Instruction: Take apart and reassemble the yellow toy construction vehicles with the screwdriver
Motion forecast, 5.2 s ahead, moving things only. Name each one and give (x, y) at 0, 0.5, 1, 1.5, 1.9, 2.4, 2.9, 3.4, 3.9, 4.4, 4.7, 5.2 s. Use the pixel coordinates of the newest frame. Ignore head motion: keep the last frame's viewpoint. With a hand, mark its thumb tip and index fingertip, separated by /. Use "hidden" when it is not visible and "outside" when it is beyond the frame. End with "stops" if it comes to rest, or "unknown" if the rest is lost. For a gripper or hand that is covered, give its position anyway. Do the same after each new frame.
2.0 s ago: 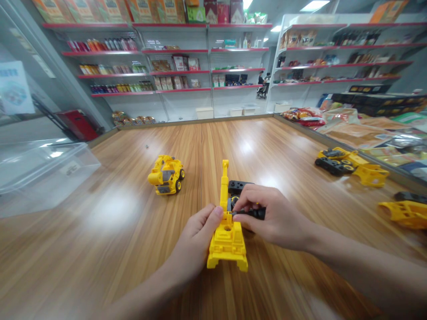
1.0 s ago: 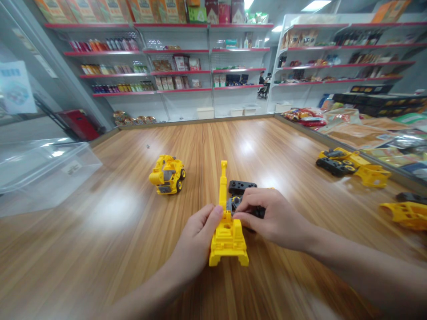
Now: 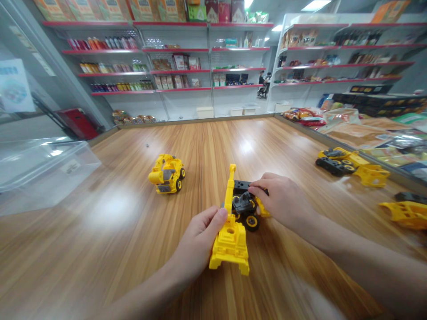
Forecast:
yellow toy crane cab body: (230, 245) (233, 260) (239, 268) (247, 289) (245, 294) (245, 284) (241, 288) (236, 277) (243, 286) (212, 260) (208, 249) (217, 265)
yellow toy boom arm: (230, 189) (244, 192) (246, 197) (246, 211) (244, 213) (254, 206) (258, 217) (265, 201) (282, 182) (236, 223) (216, 206) (214, 219)
black toy screwdriver: (260, 190) (257, 196) (257, 211) (256, 215) (255, 221) (261, 211) (261, 232) (262, 220) (281, 206) (265, 218) (257, 224) (254, 257)
left hand: (230, 209)/(231, 228) (235, 218)/(240, 238) (238, 223)/(245, 244) (256, 263)/(263, 261) (259, 272)/(262, 265) (260, 264)/(261, 251) (258, 268)/(259, 261) (242, 267)/(262, 250) (241, 300)/(253, 281) (211, 244)/(229, 227) (210, 223)/(224, 213) (214, 205)/(223, 215)
right hand: (252, 186)/(250, 190) (237, 198)/(242, 212) (241, 192)/(253, 215) (237, 212)/(249, 225) (238, 217)/(251, 231) (242, 207)/(252, 226) (232, 246)/(243, 246) (234, 220)/(250, 233) (257, 191)/(264, 208) (229, 230)/(236, 249) (226, 243)/(232, 215) (230, 293)/(234, 252)

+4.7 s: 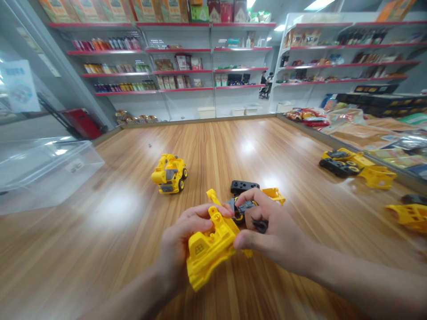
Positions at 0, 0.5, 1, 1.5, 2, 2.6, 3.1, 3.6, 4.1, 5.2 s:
yellow toy crane cab body: (211, 250) (220, 267) (225, 290) (226, 291) (225, 290) (224, 289) (224, 288) (225, 221) (228, 212) (224, 212)
yellow toy boom arm: (219, 206) (217, 220) (212, 205) (217, 206) (221, 208) (222, 209) (223, 210) (223, 210) hidden hidden
black toy screwdriver: (260, 226) (257, 259) (253, 278) (253, 280) (252, 281) (251, 281) (252, 279) (260, 222) (261, 207) (251, 204)
left hand: (214, 223)/(227, 214) (217, 206)/(226, 215) (214, 211)/(207, 192) (218, 215)/(222, 199) (217, 217)/(224, 201) (219, 217)/(224, 200) (217, 214)/(224, 199) (218, 204)/(238, 215) (214, 203)/(235, 218) (229, 221)/(222, 193)
right hand: (230, 245)/(235, 216) (234, 295)/(237, 254) (240, 319)/(228, 275) outside/(228, 274) (239, 318)/(228, 274) (238, 315)/(228, 273) (237, 313)/(228, 271) (233, 231)/(236, 213) (243, 201)/(248, 206) (245, 207)/(240, 201)

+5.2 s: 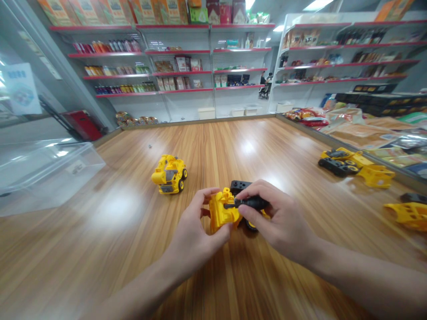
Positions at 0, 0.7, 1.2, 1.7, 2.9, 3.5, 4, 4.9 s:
yellow toy crane cab body: (223, 212) (227, 211) (228, 209) (231, 210) (224, 208) (227, 200) (223, 208) (225, 215)
black toy screwdriver: (250, 204) (253, 201) (255, 200) (255, 196) (248, 206) (251, 202) (249, 209) (249, 210)
left hand: (229, 221)/(221, 193) (234, 229)/(225, 190) (234, 223)/(219, 184) (230, 213)/(222, 187) (218, 204)/(228, 221) (224, 204)/(238, 215) (220, 205)/(239, 210) (223, 209)/(237, 215)
right hand: (244, 206)/(239, 201) (245, 201)/(243, 201) (248, 203)/(243, 200) (243, 196)/(243, 195) (245, 210)/(236, 212) (248, 204)/(243, 215) (243, 211)/(237, 219) (236, 215)/(234, 223)

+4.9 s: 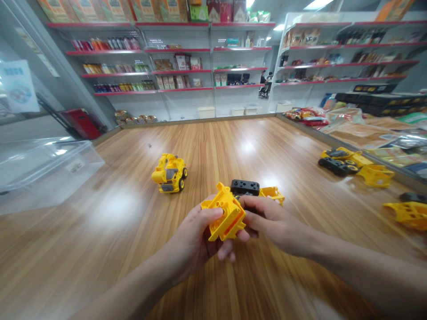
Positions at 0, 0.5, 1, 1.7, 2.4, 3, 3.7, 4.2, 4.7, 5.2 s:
yellow toy crane cab body: (225, 214) (225, 214) (225, 209) (222, 207) (220, 207) (221, 208) (228, 213) (223, 205) (226, 207) (226, 208)
black toy screwdriver: (250, 209) (250, 213) (256, 200) (253, 196) (250, 202) (248, 204) (246, 207) (250, 208) (253, 214) (255, 215)
left hand: (224, 208)/(238, 214) (222, 208)/(237, 213) (223, 207)/(238, 207) (221, 211)/(225, 190) (206, 190)/(236, 203) (217, 201)/(237, 207) (236, 234)/(226, 192) (229, 225)/(218, 209) (230, 227)/(221, 214) (233, 227)/(221, 216)
right hand: (237, 214)/(235, 222) (238, 209)/(236, 201) (243, 201)/(244, 190) (243, 204)/(241, 192) (242, 211)/(242, 200) (241, 210)/(235, 205) (243, 201)/(237, 189) (240, 219)/(235, 217) (242, 215)/(238, 225) (239, 217)/(238, 226)

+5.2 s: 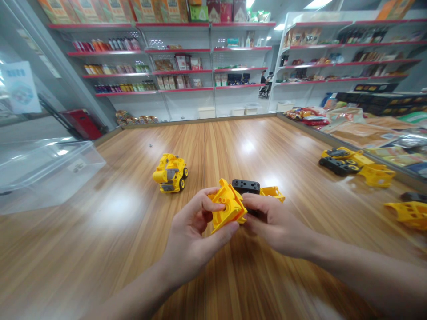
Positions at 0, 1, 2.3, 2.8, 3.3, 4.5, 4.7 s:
yellow toy crane cab body: (227, 207) (234, 222) (234, 220) (230, 211) (215, 196) (223, 199) (222, 198)
black toy screwdriver: (256, 214) (259, 218) (259, 219) (257, 228) (252, 221) (255, 213) (252, 213)
left hand: (234, 227)/(222, 215) (237, 254)/(231, 232) (235, 248)/(229, 229) (231, 226)/(225, 211) (211, 197)/(214, 192) (219, 195)/(224, 199) (218, 195)/(223, 198)
right hand: (240, 217)/(239, 225) (250, 233)/(242, 231) (250, 233)/(248, 230) (244, 219)/(244, 224) (240, 212)/(243, 220) (239, 210)/(253, 206) (240, 206)/(256, 206)

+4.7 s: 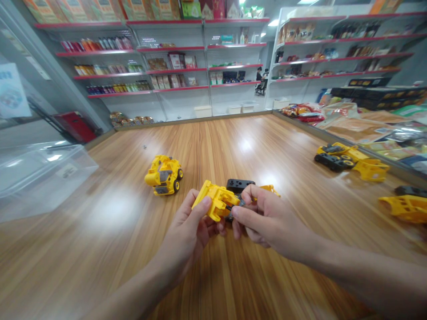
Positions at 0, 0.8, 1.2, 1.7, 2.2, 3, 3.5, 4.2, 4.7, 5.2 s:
yellow toy crane cab body: (216, 200) (217, 205) (219, 208) (214, 204) (215, 200) (216, 197) (216, 198) (216, 202) (220, 206) (221, 209)
black toy screwdriver: (246, 214) (242, 212) (245, 225) (245, 226) (232, 209) (250, 207) (250, 206) (252, 211) stops
left hand: (211, 197)/(217, 199) (217, 209)/(214, 208) (225, 225)/(212, 210) (214, 210)/(213, 200) (208, 196)/(220, 195) (217, 206)/(220, 199) (218, 211)/(220, 200) (222, 215)/(216, 202) (224, 218)/(217, 208) (229, 220)/(219, 213)
right hand: (233, 208)/(249, 206) (237, 198)/(245, 200) (230, 216)/(231, 222) (230, 214)/(235, 221) (231, 209)/(241, 220) (237, 203)/(238, 214) (236, 202)/(239, 215) (233, 207)/(232, 214) (235, 213)/(233, 218) (234, 217)/(232, 216)

